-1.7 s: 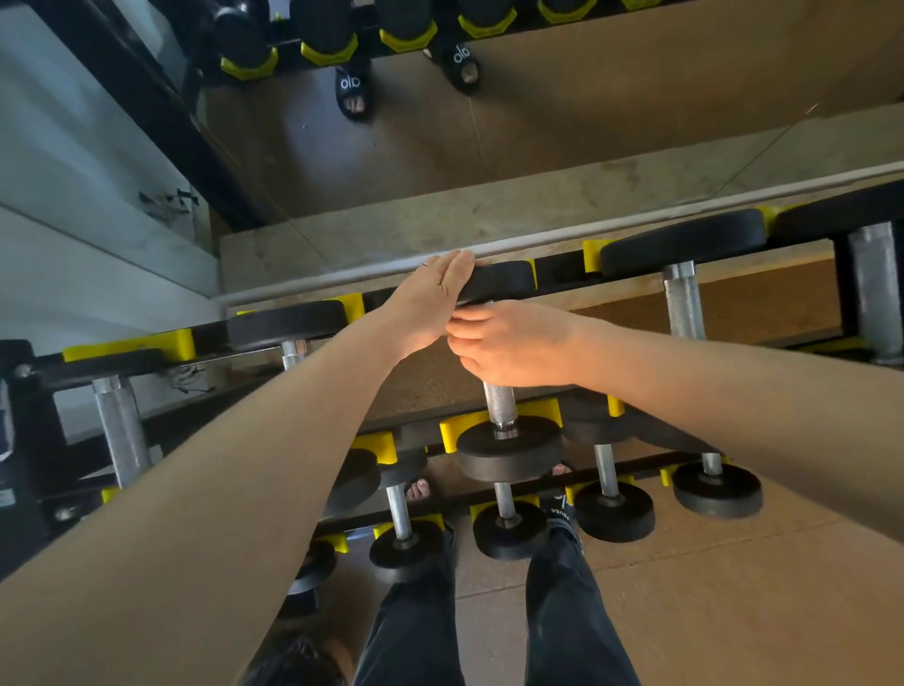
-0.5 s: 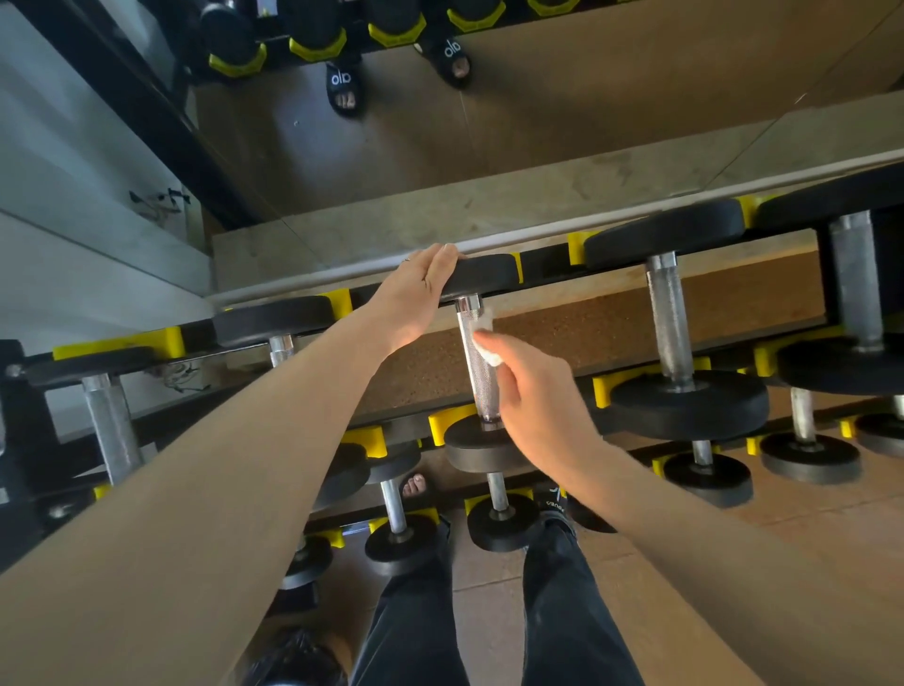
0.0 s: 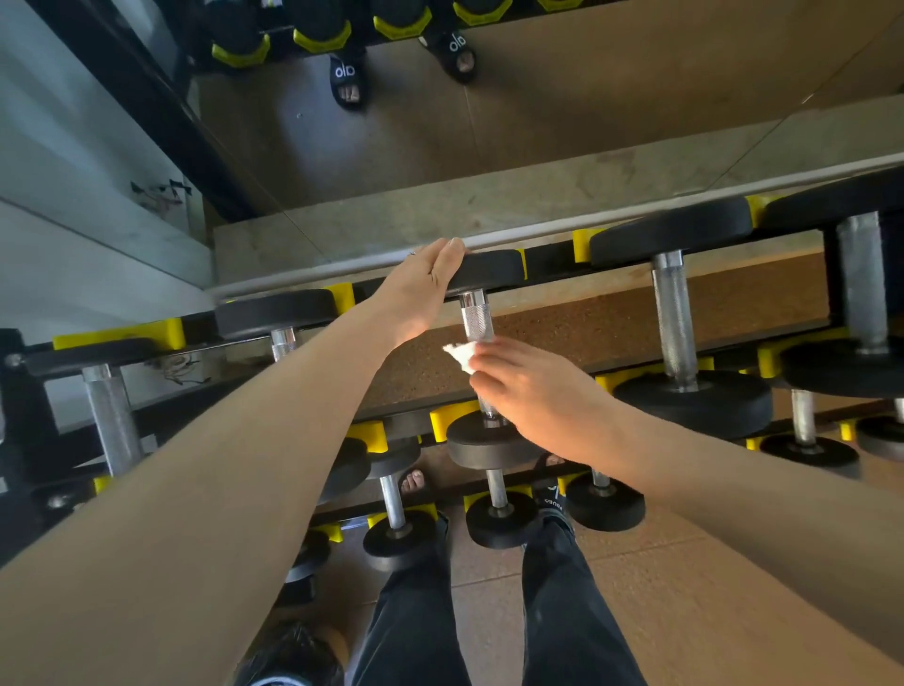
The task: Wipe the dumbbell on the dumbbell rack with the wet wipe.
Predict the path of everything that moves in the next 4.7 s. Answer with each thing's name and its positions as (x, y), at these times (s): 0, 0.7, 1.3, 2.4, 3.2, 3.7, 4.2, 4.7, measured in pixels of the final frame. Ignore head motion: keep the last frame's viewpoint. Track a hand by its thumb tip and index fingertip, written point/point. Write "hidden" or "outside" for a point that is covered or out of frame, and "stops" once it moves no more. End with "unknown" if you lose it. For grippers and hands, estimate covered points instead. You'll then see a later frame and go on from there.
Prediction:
white wet wipe: (462, 355) (454, 342) (461, 343) hidden hidden (499, 348) (470, 359) (465, 385)
right hand: (503, 395)/(481, 378) (484, 406)/(460, 374) (519, 384)/(475, 361) (488, 427)/(481, 413) (523, 398)/(514, 406) (511, 349)/(507, 335) (504, 357)/(496, 345) (497, 424)/(479, 413)

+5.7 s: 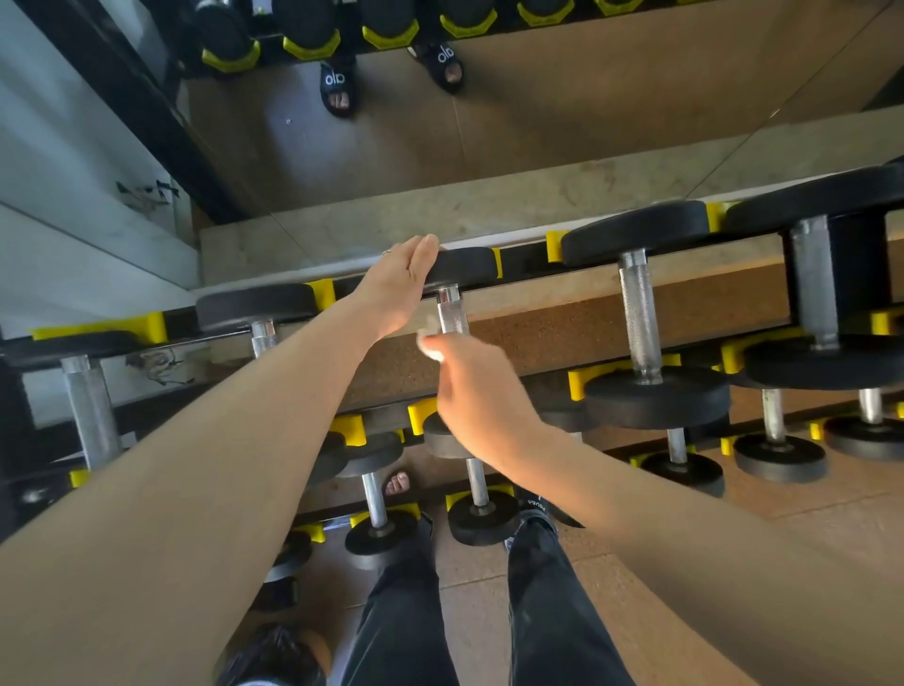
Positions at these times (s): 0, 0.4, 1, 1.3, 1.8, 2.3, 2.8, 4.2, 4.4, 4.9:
white wet wipe: (429, 345) (470, 373) (438, 366) (422, 362) (596, 296) (683, 268) (673, 274) (638, 267) (658, 256) (626, 271)
left hand: (430, 235)/(443, 264) (431, 238)/(438, 271) (429, 236)/(438, 271) (429, 235)/(434, 267) (465, 222)/(460, 204) (696, 246)/(685, 251) (660, 254)/(654, 260) (670, 189)/(660, 211) stops
right hand: (440, 364)/(426, 329) (499, 391)/(468, 370) (474, 331)/(471, 332) (444, 397)/(425, 376) (623, 299)/(600, 281) (713, 267)/(683, 257) (688, 274)/(663, 258) (659, 267)/(646, 264) (669, 261)/(653, 258) (619, 275)/(623, 260)

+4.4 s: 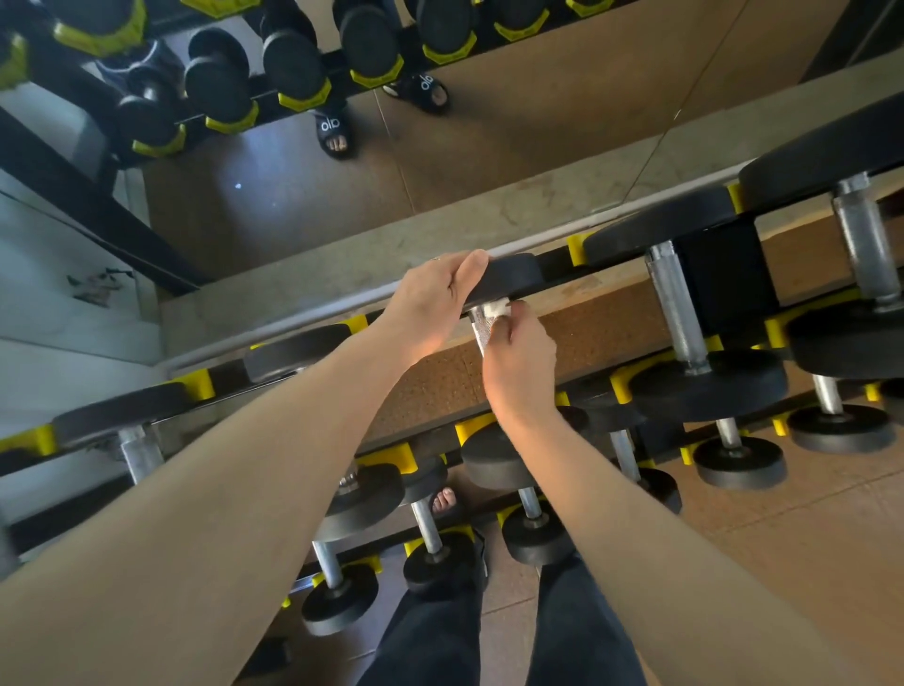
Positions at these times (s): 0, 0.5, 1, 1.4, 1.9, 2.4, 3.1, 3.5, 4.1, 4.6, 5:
white wet wipe: (496, 310) (465, 329) (479, 314) (498, 333) (519, 336) (474, 321) (516, 329) (538, 333) (510, 352) (501, 345) (512, 335)
right hand: (504, 314)/(494, 311) (456, 335)/(465, 317) (462, 313)/(488, 310) (483, 311)/(469, 321) (505, 326)/(533, 317) (456, 329)/(463, 312) (495, 339)/(470, 326) (546, 342)/(536, 325) (518, 348)/(509, 336) (517, 389)/(495, 359) (521, 339)/(513, 326)

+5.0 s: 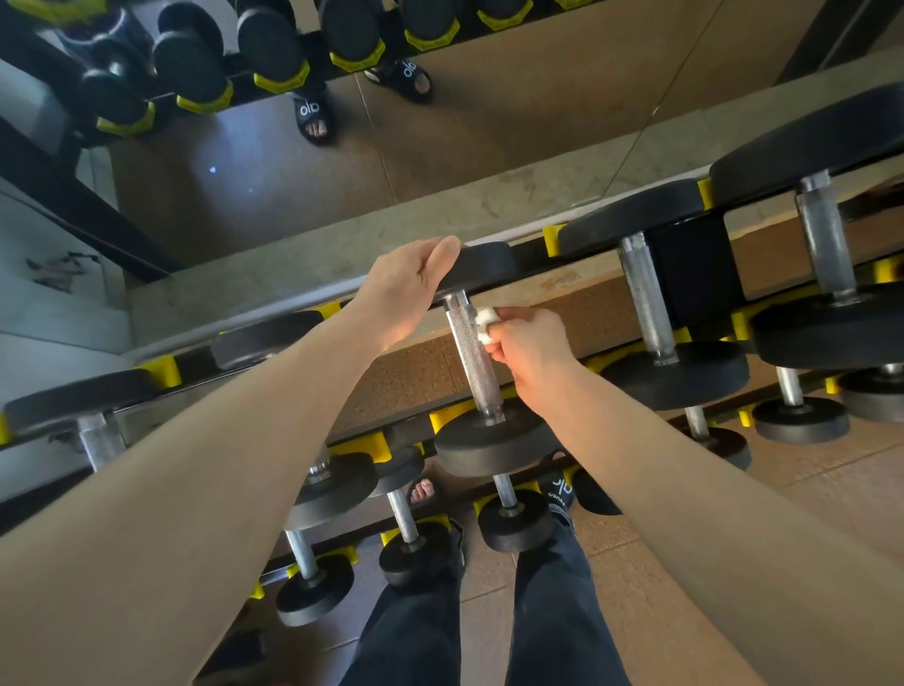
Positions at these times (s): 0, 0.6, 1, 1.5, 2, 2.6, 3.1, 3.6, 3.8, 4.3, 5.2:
white wet wipe: (486, 324) (470, 322) (485, 310) (506, 319) (501, 340) (496, 364) (504, 407) (501, 391) (479, 403) (493, 421) (496, 389)
left hand: (452, 238)/(462, 250) (449, 236)/(462, 268) (446, 238)/(461, 265) (450, 235)/(463, 256) (450, 235)/(462, 244) (448, 235)/(463, 252) (449, 234)/(463, 254) (447, 233)/(464, 255) (447, 233)/(462, 257) (449, 232)/(462, 260) (448, 232)/(460, 251)
right hand: (495, 328)/(488, 315) (490, 348)/(468, 323) (493, 309)/(484, 295) (509, 322)/(500, 298) (460, 389)/(440, 378) (505, 362)/(499, 349) (512, 403)/(482, 403) (497, 390)/(506, 395) (484, 396)/(477, 405) (516, 418)/(487, 426) (510, 395)/(509, 399)

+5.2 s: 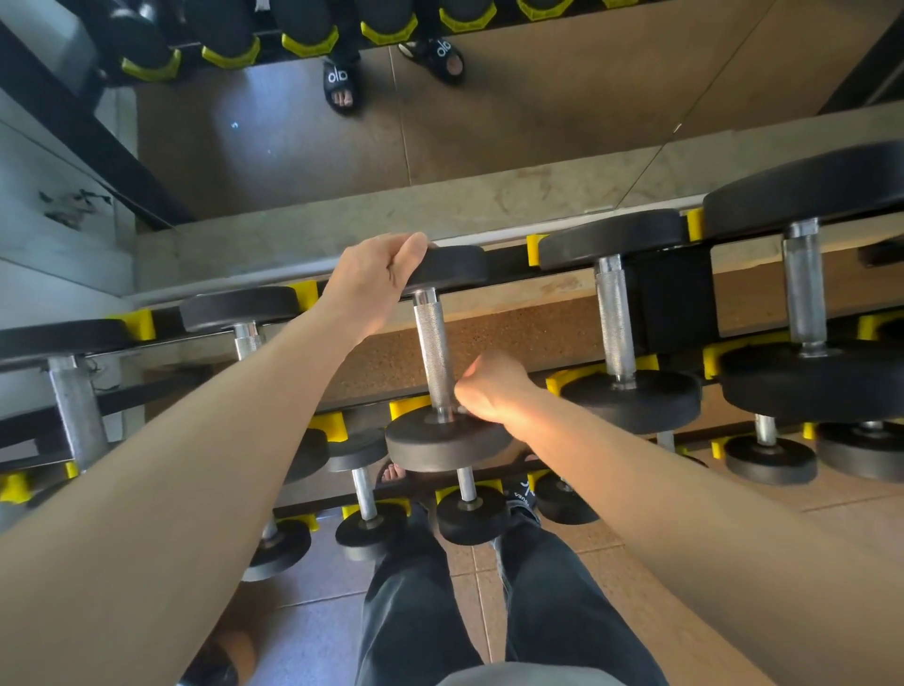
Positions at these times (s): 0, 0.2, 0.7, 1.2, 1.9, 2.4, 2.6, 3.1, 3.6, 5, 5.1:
white wet wipe: (444, 389) (445, 382) (668, 269) (628, 264) (632, 264) (675, 263) (629, 264) (634, 272) (579, 304) (608, 279) (596, 282)
left hand: (417, 230)/(432, 249) (417, 233)/(425, 264) (622, 204)/(621, 209) (615, 201)/(612, 232) (617, 201)/(617, 218) (620, 198)/(611, 216) (620, 196)/(615, 223) (583, 249)/(566, 273) (572, 282)/(561, 284) (606, 279)/(602, 282) (586, 277)/(579, 279)
right hand: (463, 396)/(463, 400) (472, 381)/(459, 371) (670, 274)/(671, 260) (635, 267)/(622, 259) (649, 263)/(634, 263) (683, 268)/(686, 258) (633, 266)/(633, 257) (639, 271)/(640, 260) (680, 196)/(662, 173) (620, 217)/(603, 229) (619, 215)/(603, 230)

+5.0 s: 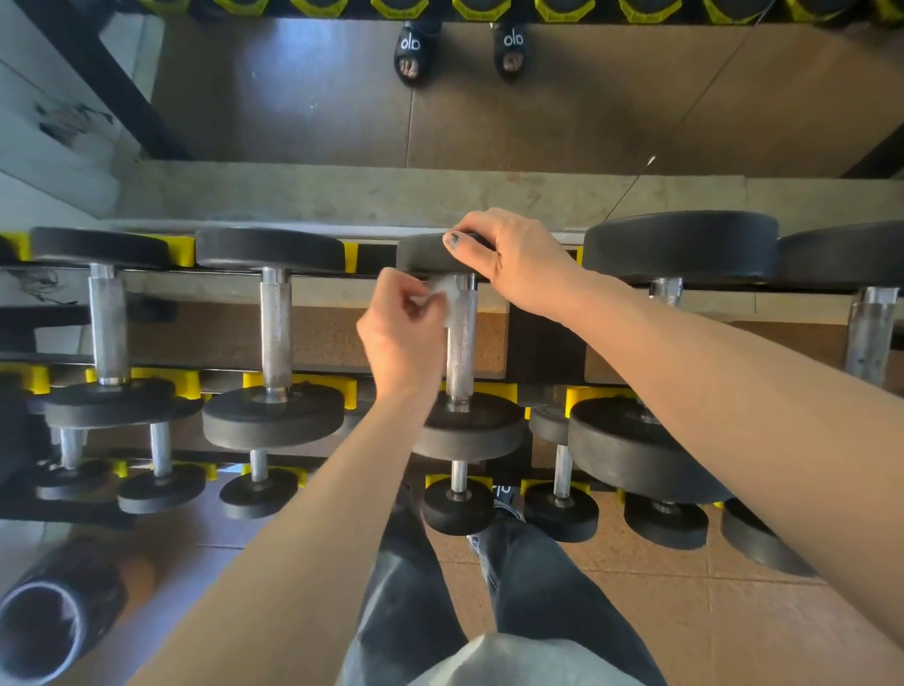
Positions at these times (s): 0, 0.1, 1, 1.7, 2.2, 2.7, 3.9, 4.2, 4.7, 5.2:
white wet wipe: (439, 296) (439, 296) (436, 354) (458, 374) (475, 391) hidden hidden (447, 382) (441, 381) (436, 380)
left hand: (439, 295)/(429, 298) (430, 290)/(420, 290) (426, 344)/(423, 338) (436, 378)/(434, 364) (474, 387)/(479, 380) (452, 399)/(489, 399) (437, 382)/(439, 367) (446, 373)/(436, 369) (481, 392)/(482, 397) (433, 376)/(427, 379)

